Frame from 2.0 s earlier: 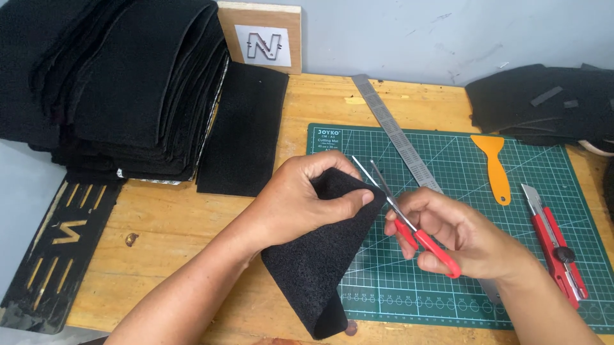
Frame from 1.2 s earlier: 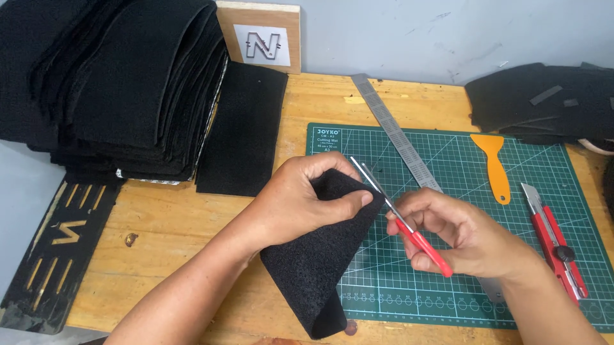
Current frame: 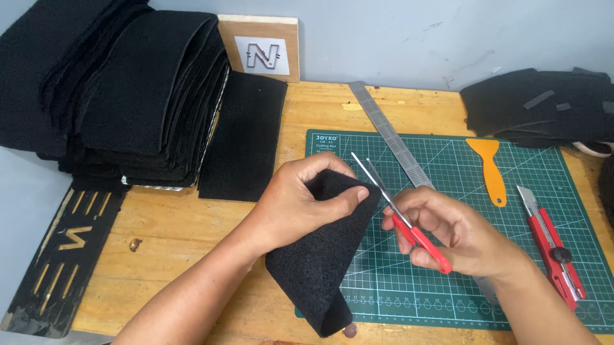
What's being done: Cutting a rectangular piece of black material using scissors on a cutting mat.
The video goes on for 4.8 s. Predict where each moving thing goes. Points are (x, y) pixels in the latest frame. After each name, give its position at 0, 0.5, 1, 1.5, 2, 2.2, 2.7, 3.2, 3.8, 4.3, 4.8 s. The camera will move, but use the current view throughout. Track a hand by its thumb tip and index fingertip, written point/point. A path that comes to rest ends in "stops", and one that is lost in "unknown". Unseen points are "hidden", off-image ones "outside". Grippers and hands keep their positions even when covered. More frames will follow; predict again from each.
black rectangular fabric piece: (319, 252) (319, 254) (319, 254) (331, 235) (351, 230) (352, 212) (350, 211) (348, 208) (338, 207) (351, 225) (356, 238)
red-handled scissors: (400, 214) (397, 216) (395, 216) (417, 192) (407, 198) (418, 180) (423, 177) (420, 181) (398, 200) (399, 201) (399, 211)
left hand: (362, 194)/(352, 187) (364, 197)/(353, 192) (364, 198)/(354, 194) (352, 169)/(344, 166) (357, 173)/(355, 154) (340, 156)/(345, 162) (337, 153)/(352, 141) (333, 152)/(340, 144) (333, 152)/(342, 149) (354, 174)/(353, 172) (362, 185)/(364, 192)
right hand: (413, 260)/(396, 216) (410, 261)/(393, 217) (408, 261)/(393, 218) (416, 233)/(403, 192) (405, 236)/(385, 184) (412, 219)/(394, 170) (419, 217)/(400, 168) (413, 220)/(397, 173) (395, 241)/(380, 194) (396, 240)/(395, 199) (408, 253)/(395, 214)

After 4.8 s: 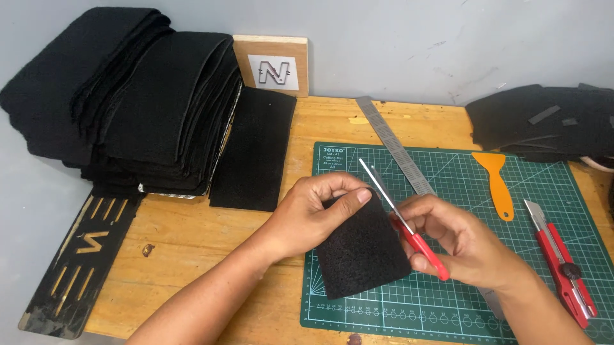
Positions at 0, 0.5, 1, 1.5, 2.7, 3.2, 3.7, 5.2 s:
black rectangular fabric piece: (361, 247) (360, 251) (359, 251) (359, 252) (358, 252) (357, 246) (362, 230) (353, 212)
red-handled scissors: (404, 221) (397, 223) (394, 222) (392, 222) (392, 223) (409, 212) (423, 204) (423, 202)
left hand: (367, 195)/(369, 202) (368, 200)/(369, 208) (368, 198)/(369, 210) (369, 198)/(368, 210) (369, 199)/(367, 212) (369, 199)/(370, 205) (359, 184)/(362, 177) (355, 182)/(355, 180)
right hand: (413, 263)/(399, 225) (407, 264)/(394, 225) (404, 262)/(391, 223) (400, 261)/(390, 224) (400, 263)/(392, 226) (411, 252)/(402, 216) (418, 239)/(411, 203) (415, 240)/(422, 193)

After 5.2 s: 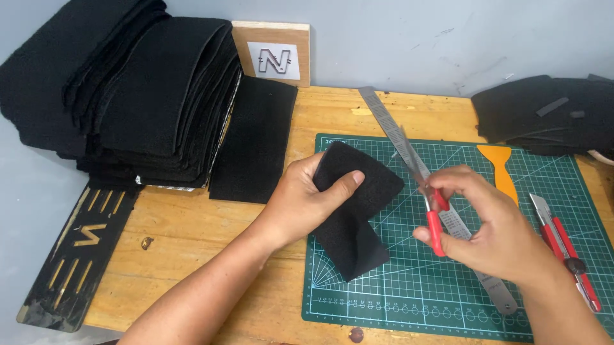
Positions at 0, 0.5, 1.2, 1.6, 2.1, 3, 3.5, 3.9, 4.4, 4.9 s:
red-handled scissors: (428, 196) (415, 199) (414, 197) (414, 198) (413, 201) stops
left hand: (359, 175)/(359, 173) (361, 179)/(356, 188) (360, 180)/(351, 190) (361, 181)/(353, 189) (362, 183)/(357, 189) (362, 183)/(355, 190) (364, 185)/(354, 193) (363, 187)/(355, 195) (365, 189)/(357, 198) (366, 191)/(363, 196)
right hand: (419, 235)/(427, 187) (415, 241)/(416, 194) (418, 234)/(414, 194) (415, 241)/(415, 197) (414, 244)/(411, 198) (418, 238)/(411, 199) (417, 239)/(410, 199) (411, 249)/(409, 200) (411, 253)/(412, 203) (414, 246)/(410, 201)

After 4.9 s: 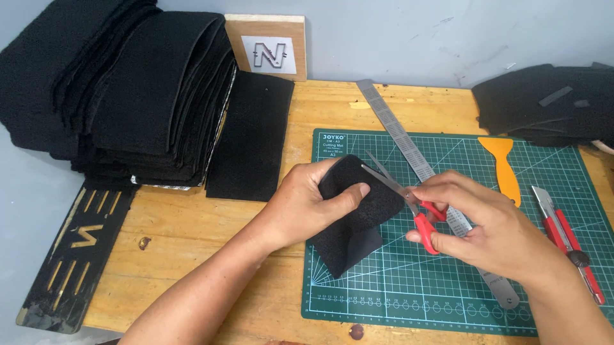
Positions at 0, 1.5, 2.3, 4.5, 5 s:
black rectangular fabric piece: (355, 213) (364, 202) (346, 216) (387, 182) (389, 181)
red-handled scissors: (411, 199) (459, 174) (438, 201) (450, 155) (453, 158)
left hand: (364, 187)/(360, 192) (359, 171)/(363, 167) (354, 170)/(351, 179) unknown
right hand: (413, 242)/(409, 197) (453, 213)/(448, 172) (446, 247)/(433, 196) (441, 184)/(432, 148) (445, 186)/(434, 147)

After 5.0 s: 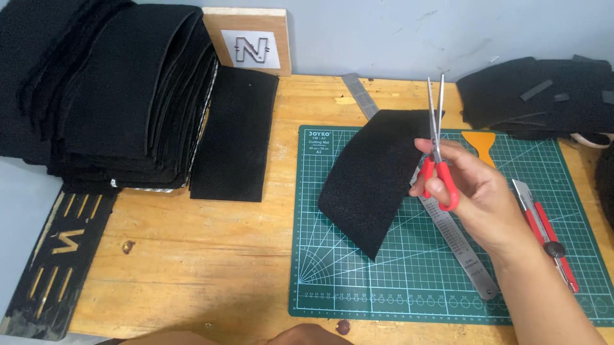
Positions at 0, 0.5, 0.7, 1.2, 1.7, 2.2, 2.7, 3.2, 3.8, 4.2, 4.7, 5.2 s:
black rectangular fabric piece: (374, 177) (376, 178) (390, 169) (404, 150) (393, 155) (398, 140) (408, 123) (406, 119) (390, 126) (392, 133) (346, 240) (364, 244)
red-handled scissors: (436, 153) (439, 153) (458, 145) (482, 133) (475, 135) (481, 135) (500, 129) (500, 128) (490, 129) (530, 133) (464, 143) (445, 188)
right hand: (428, 182)/(418, 143) (428, 183)/(419, 144) (450, 175)/(435, 135) (473, 163)/(459, 119) (465, 163)/(456, 122) (469, 169)/(462, 122) (486, 167)/(479, 113) (485, 160)/(482, 111) (475, 157)/(472, 115) (543, 180)/(507, 116) (447, 178)/(454, 138) (434, 211)/(450, 193)

